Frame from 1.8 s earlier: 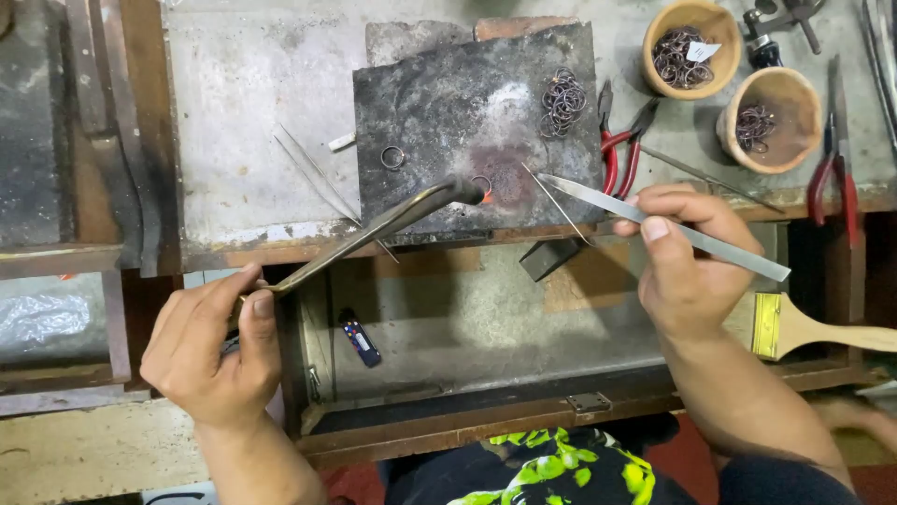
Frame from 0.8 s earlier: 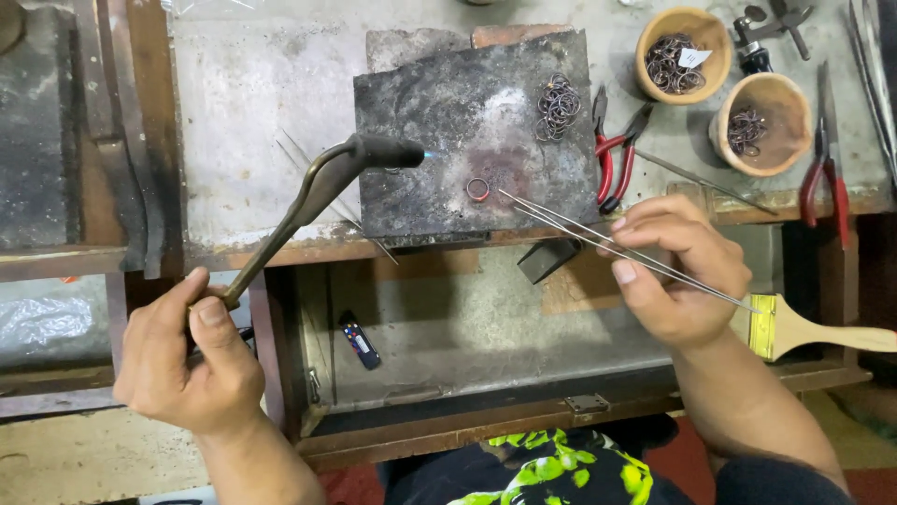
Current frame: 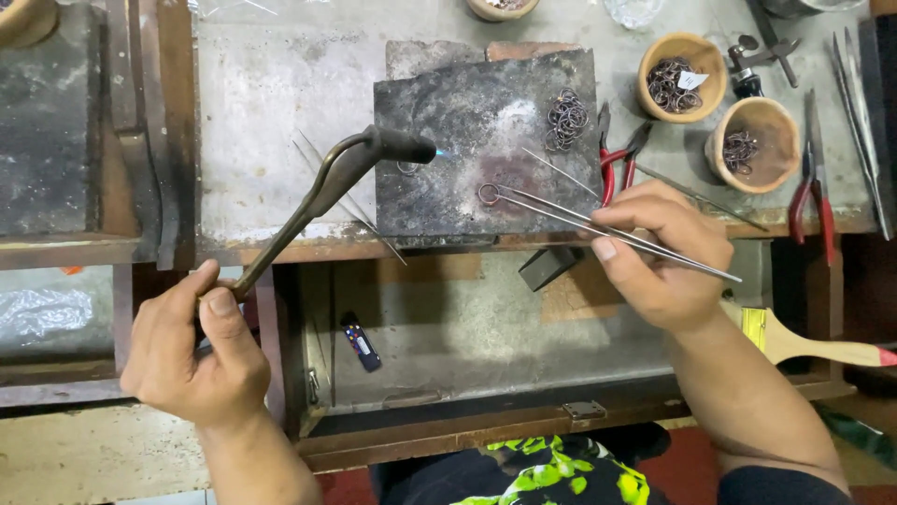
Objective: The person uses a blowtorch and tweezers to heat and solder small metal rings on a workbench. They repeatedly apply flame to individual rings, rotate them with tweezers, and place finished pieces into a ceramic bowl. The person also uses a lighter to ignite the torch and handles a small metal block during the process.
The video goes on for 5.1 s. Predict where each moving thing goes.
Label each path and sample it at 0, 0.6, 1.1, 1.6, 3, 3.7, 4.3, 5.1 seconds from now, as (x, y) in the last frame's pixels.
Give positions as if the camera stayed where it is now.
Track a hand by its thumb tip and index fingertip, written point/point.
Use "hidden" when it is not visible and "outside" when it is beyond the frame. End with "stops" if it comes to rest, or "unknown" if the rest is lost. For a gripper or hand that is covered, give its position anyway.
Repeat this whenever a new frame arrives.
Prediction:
brass blowtorch with black nozzle: (308, 209) (289, 191) (317, 197) (306, 203) (300, 205) (296, 203) (296, 202) (273, 197)
long steel tweezers: (617, 234) (633, 205) (688, 241) (681, 250) (691, 285) (686, 298) (708, 266) (722, 176)
small metal ring: (488, 194) (495, 185) (531, 203) (536, 233) (558, 176) (552, 235) (583, 177) (580, 158)
left hand: (208, 294)/(211, 268) (207, 284)/(207, 260) (227, 283)/(228, 259) (224, 283)/(225, 259) (222, 280)/(221, 260) (217, 281)/(218, 261) (214, 282)/(215, 262) (204, 280)/(206, 259)
right hand: (601, 234)/(601, 212) (619, 197)/(608, 189) (681, 240)/(674, 220) (693, 251)/(674, 235) (671, 278)/(669, 255) (687, 324)/(688, 299) (700, 263)/(703, 249) (727, 173)/(709, 164)

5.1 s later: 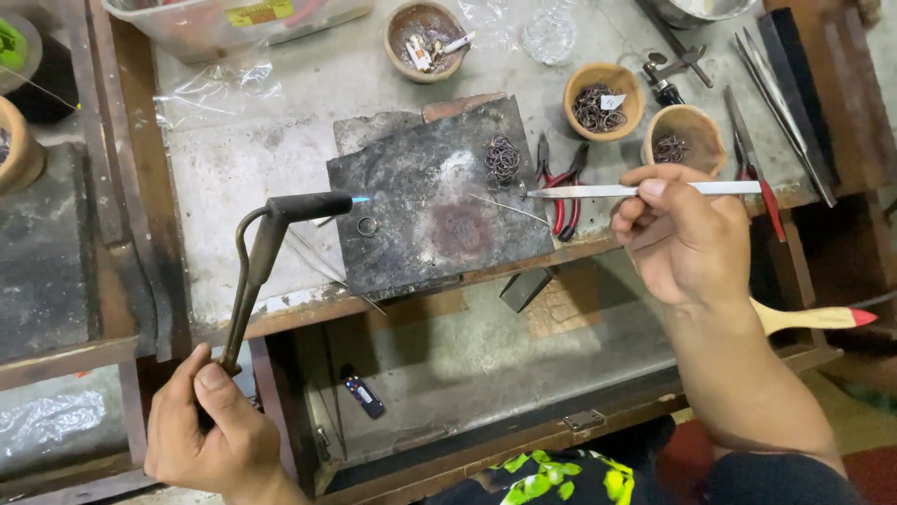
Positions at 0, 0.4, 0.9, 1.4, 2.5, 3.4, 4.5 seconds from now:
brass blowtorch with black nozzle: (252, 281) (302, 291) (320, 285) (323, 291) (343, 293) stops
long steel tweezers: (645, 191) (615, 209) (580, 244) (564, 255) (577, 239) (595, 253) (593, 255)
small metal ring: (521, 194) (490, 220) (434, 236) (434, 236) (453, 240) stops
left hand: (198, 369)/(199, 348) (227, 369)/(230, 348) (226, 363)/(228, 346) (232, 365)/(232, 350) (244, 367)/(242, 350) (250, 365)/(247, 348) (257, 360)/(251, 345)
right hand: (648, 188)/(631, 182) (607, 208)/(591, 200) (562, 246)/(556, 226) (546, 256)/(549, 240) (563, 236)/(559, 227) (581, 251)/(588, 240) (579, 252)/(585, 243)

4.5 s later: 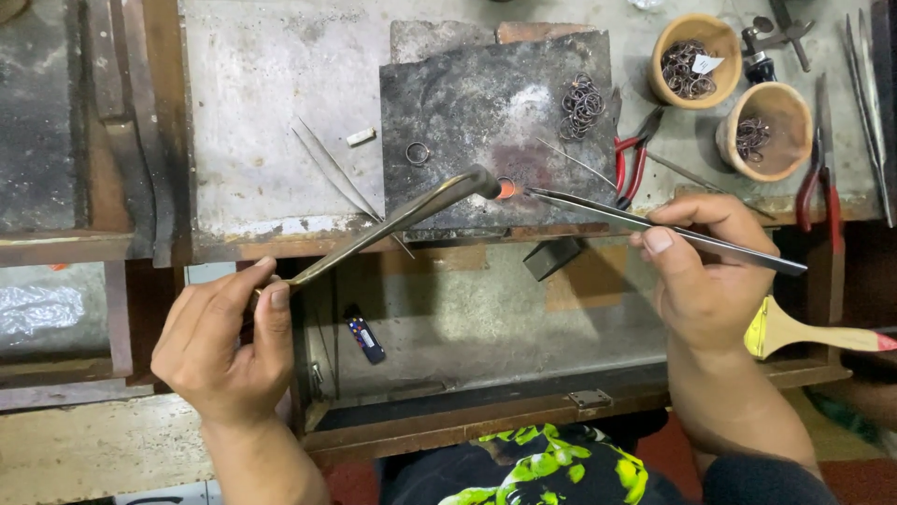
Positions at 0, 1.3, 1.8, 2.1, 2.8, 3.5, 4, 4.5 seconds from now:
brass blowtorch with black nozzle: (381, 229) (280, 188) (232, 167) (206, 166) (302, 183) (361, 201) (371, 203) (371, 208)
long steel tweezers: (667, 230) (715, 190) (677, 215) (567, 185) (582, 278) (653, 233) (630, 237) (624, 256)
small metal ring: (505, 188) (593, 107) hidden hidden hidden hidden hidden hidden
small metal ring: (418, 153) (418, 153) (418, 153) (418, 153) (515, 169) (519, 182) stops
left hand: (276, 283)/(269, 265) (197, 285)/(200, 267) (158, 287)/(169, 267) (146, 292)/(151, 271) (210, 285)/(208, 267) (262, 277)/(259, 261) stops
right hand: (653, 223)/(659, 215) (705, 180)/(711, 171) (658, 214)/(666, 196) (545, 185)/(550, 163) (578, 278)/(572, 277) (646, 233)/(639, 218) (626, 241)/(619, 229) (607, 262)/(611, 246)

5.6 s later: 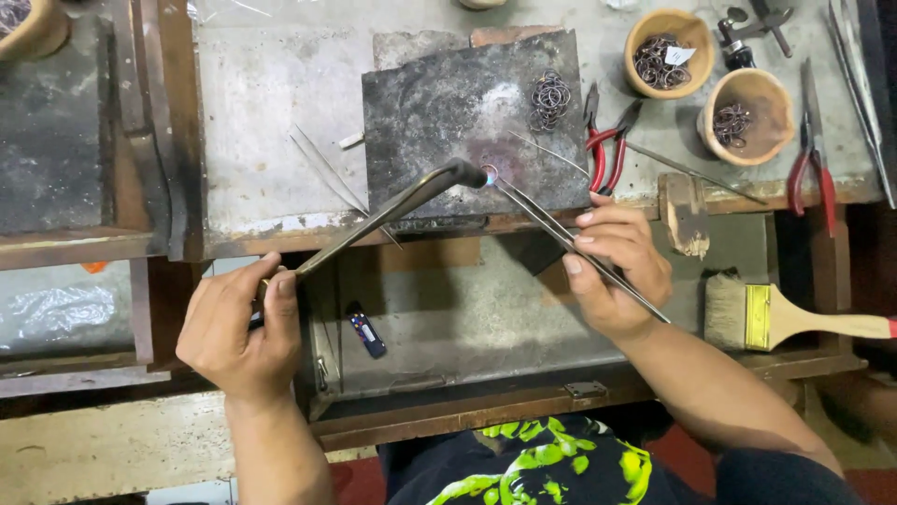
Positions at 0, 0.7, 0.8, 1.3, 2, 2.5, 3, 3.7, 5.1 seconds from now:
brass blowtorch with black nozzle: (376, 220) (374, 212) (366, 211) (363, 209) (356, 206) (360, 208) (363, 213) stops
left hand: (290, 271)/(280, 260) (288, 268)/(280, 251) (276, 269)/(269, 251) (265, 269)/(263, 255) (256, 271)/(255, 256) (261, 276)/(259, 253) (263, 274)/(263, 254) stops

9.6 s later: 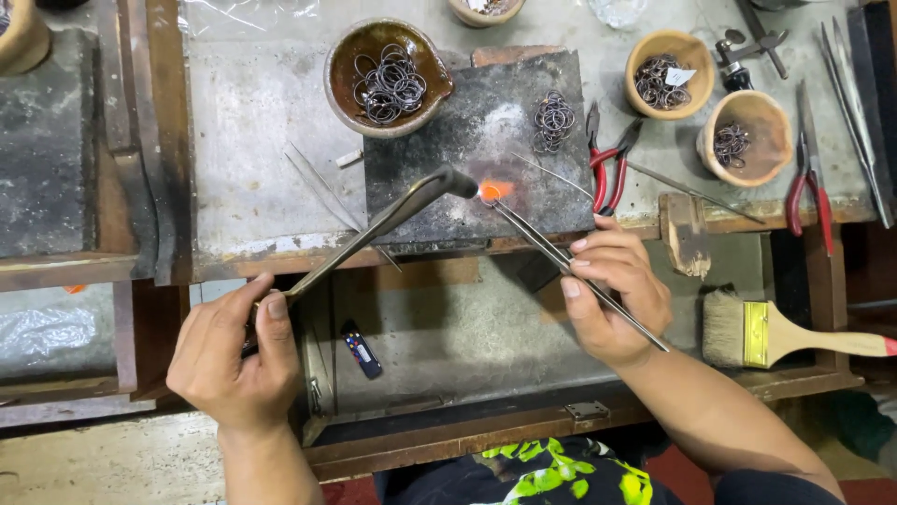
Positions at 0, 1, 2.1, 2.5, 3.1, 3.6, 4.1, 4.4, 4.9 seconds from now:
brass blowtorch with black nozzle: (371, 233) (370, 243) (348, 242) (296, 232) (300, 235) (325, 240) (305, 236) stops
long steel tweezers: (580, 275) (584, 278) (581, 277) (625, 240) (650, 219) (651, 210) (666, 212) (664, 206) (659, 204)
thin silver solder wire: (555, 174) (555, 174) (555, 174) (555, 174) (564, 200) (546, 216) (556, 204) (557, 194) (558, 197)
left hand: (270, 297)/(268, 280) (259, 302)/(263, 287) (239, 311)/(239, 289) (207, 315)/(209, 293) (210, 316)/(216, 293) (229, 314)/(232, 289) (216, 315)/(221, 289) stops
right hand: (569, 279)/(574, 270) (573, 281)/(579, 269) (568, 281)/(576, 272) (613, 238)/(623, 225) (630, 209)/(631, 203) (643, 207)/(643, 198) (655, 205)/(658, 192) (661, 201)/(655, 188) (654, 203)/(656, 190)

